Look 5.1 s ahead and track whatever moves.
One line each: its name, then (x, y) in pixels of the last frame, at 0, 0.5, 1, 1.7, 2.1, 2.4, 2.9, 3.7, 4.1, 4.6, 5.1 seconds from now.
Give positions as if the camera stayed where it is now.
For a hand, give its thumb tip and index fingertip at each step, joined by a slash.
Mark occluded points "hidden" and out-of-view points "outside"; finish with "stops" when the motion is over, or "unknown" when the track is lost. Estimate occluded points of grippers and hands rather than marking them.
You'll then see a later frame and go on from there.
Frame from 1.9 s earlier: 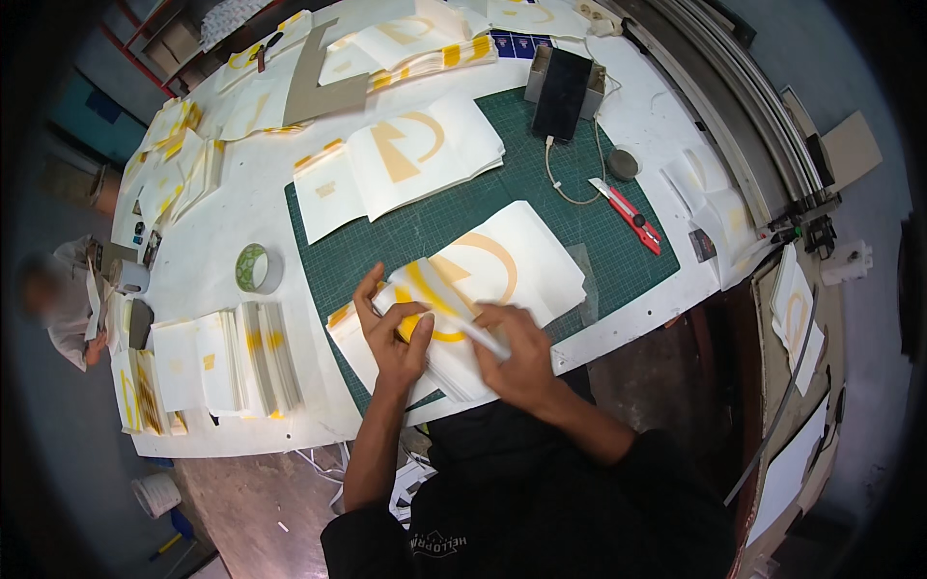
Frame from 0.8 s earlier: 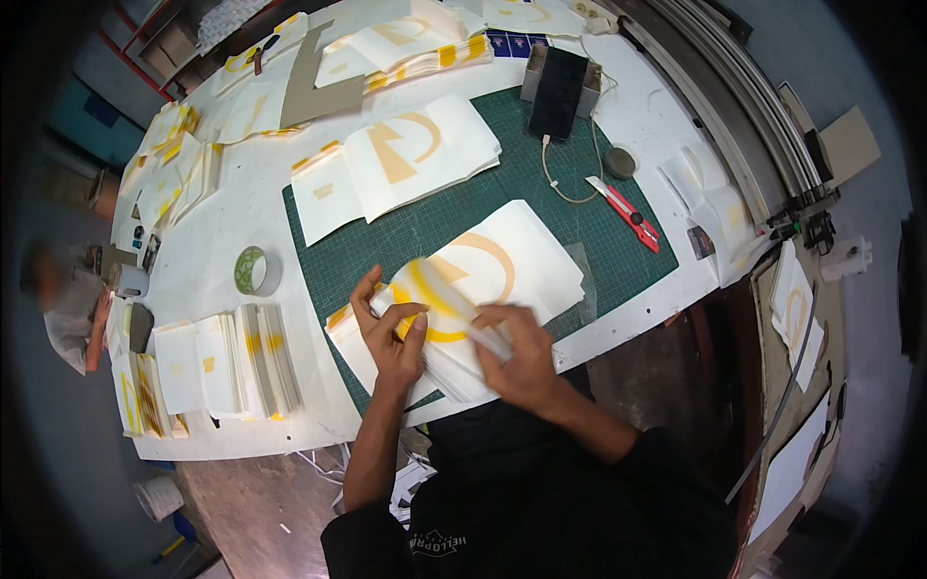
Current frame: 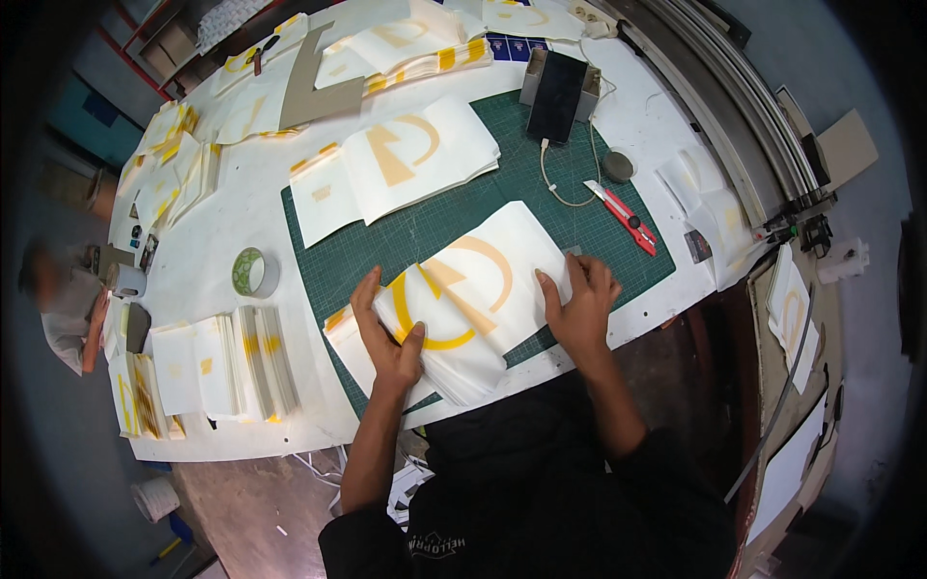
left hand: (422, 323)/(374, 271) (423, 324)/(376, 272) (422, 325)/(377, 272) (420, 327)/(380, 273) (422, 325)/(380, 273) (423, 324)/(382, 274) (424, 320)/(381, 273) (423, 325)/(424, 313) (430, 321)/(408, 298) (426, 319)/(415, 314) (422, 325)/(412, 315)
right hand: (543, 279)/(570, 254) (560, 274)/(570, 268) (541, 292)/(546, 275) (562, 274)/(573, 272) (543, 294)/(545, 284) (523, 304)/(535, 287) (560, 280)/(568, 272) (500, 309)/(506, 294) (522, 313)/(534, 289) (549, 287)/(560, 267) (569, 271)/(576, 273)

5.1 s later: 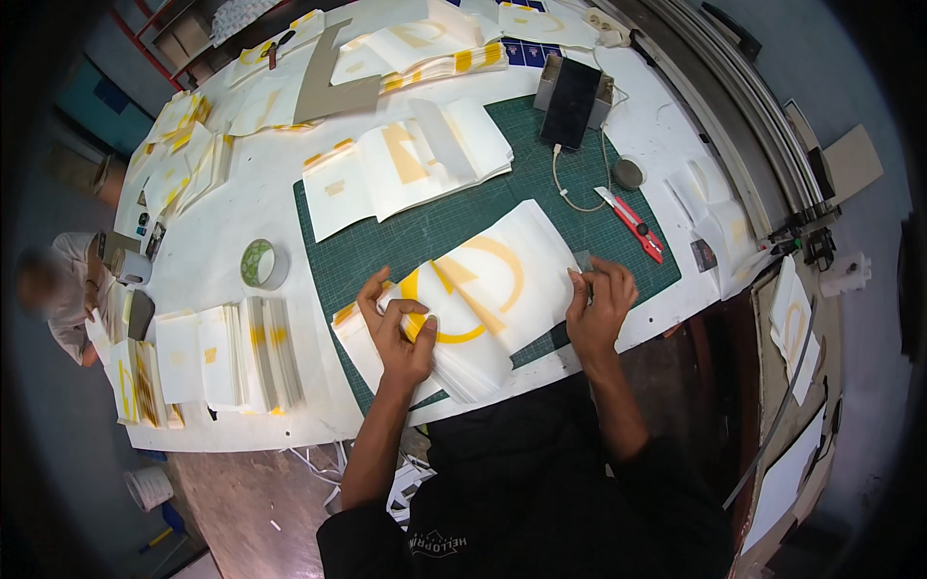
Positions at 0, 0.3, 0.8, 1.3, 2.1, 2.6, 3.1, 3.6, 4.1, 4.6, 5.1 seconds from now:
left hand: (431, 323)/(421, 313) (430, 324)/(422, 313) (431, 324)/(433, 310) (437, 316)/(418, 288) (430, 316)/(422, 301) (434, 315)/(423, 284) (435, 318)/(424, 306) (432, 317)/(434, 298) (426, 313)/(430, 285) (430, 314)/(429, 297) (432, 315)/(433, 302)
right hand: (577, 276)/(584, 278) (570, 281)/(574, 272) (520, 304)/(532, 278) (500, 351)/(508, 315) (518, 305)/(528, 281) (487, 367)/(486, 336) (553, 288)/(574, 267) (565, 284)/(577, 263) (519, 311)/(526, 294) (487, 335)/(499, 309) (505, 319)/(513, 302)

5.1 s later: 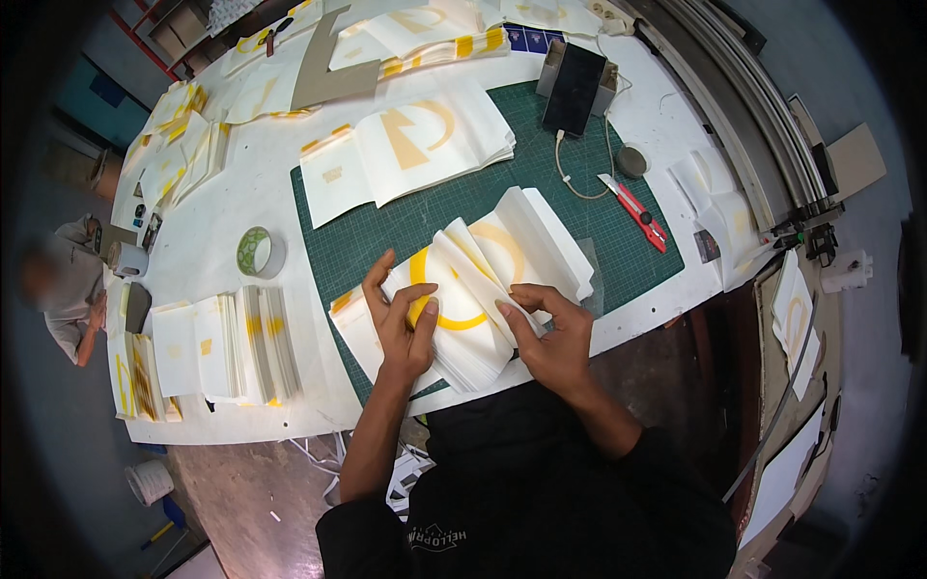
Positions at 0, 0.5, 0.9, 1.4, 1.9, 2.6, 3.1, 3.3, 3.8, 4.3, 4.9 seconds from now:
left hand: (432, 303)/(433, 290) (432, 305)/(431, 288) (431, 301)/(426, 277) (440, 313)/(455, 299) (427, 306)/(433, 284) (438, 309)/(432, 303) stops
right hand: (507, 307)/(515, 290) (511, 303)/(520, 291) (478, 328)/(479, 318) (473, 333)/(472, 316) (473, 342)/(469, 331) (551, 316)/(576, 293) (526, 309)/(536, 295) (522, 295)/(533, 273) (525, 313)/(536, 294) (552, 283)/(567, 273) (531, 303)/(534, 277)

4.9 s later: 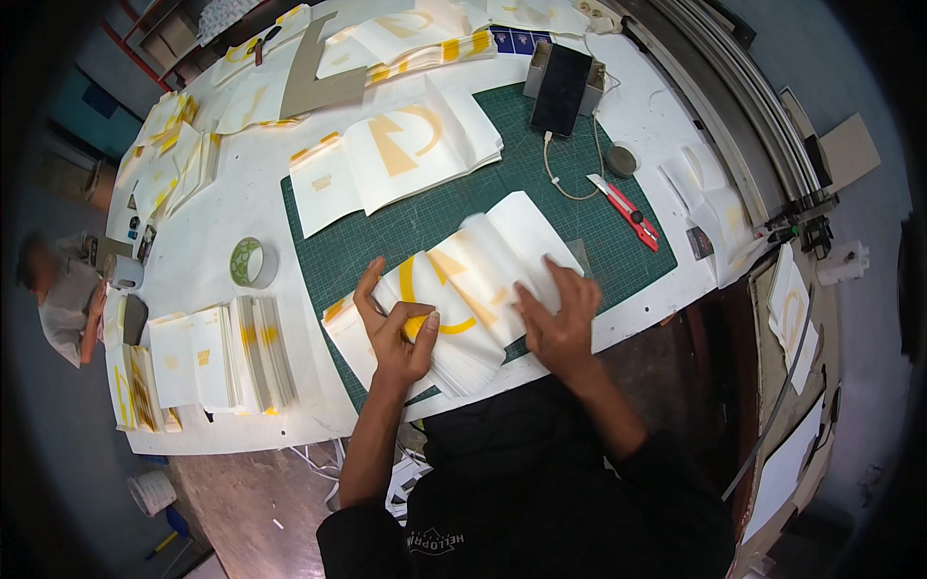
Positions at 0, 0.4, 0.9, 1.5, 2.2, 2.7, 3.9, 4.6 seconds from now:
left hand: (433, 316)/(429, 312) (430, 318)/(427, 297) (431, 318)/(420, 276) unknown
right hand: (523, 306)/(525, 280) (502, 303)/(512, 274) (513, 300)/(539, 268) (550, 282)/(558, 273) (517, 300)/(534, 292) (488, 337)/(503, 313) (546, 288)/(553, 277) (526, 304)/(533, 300)

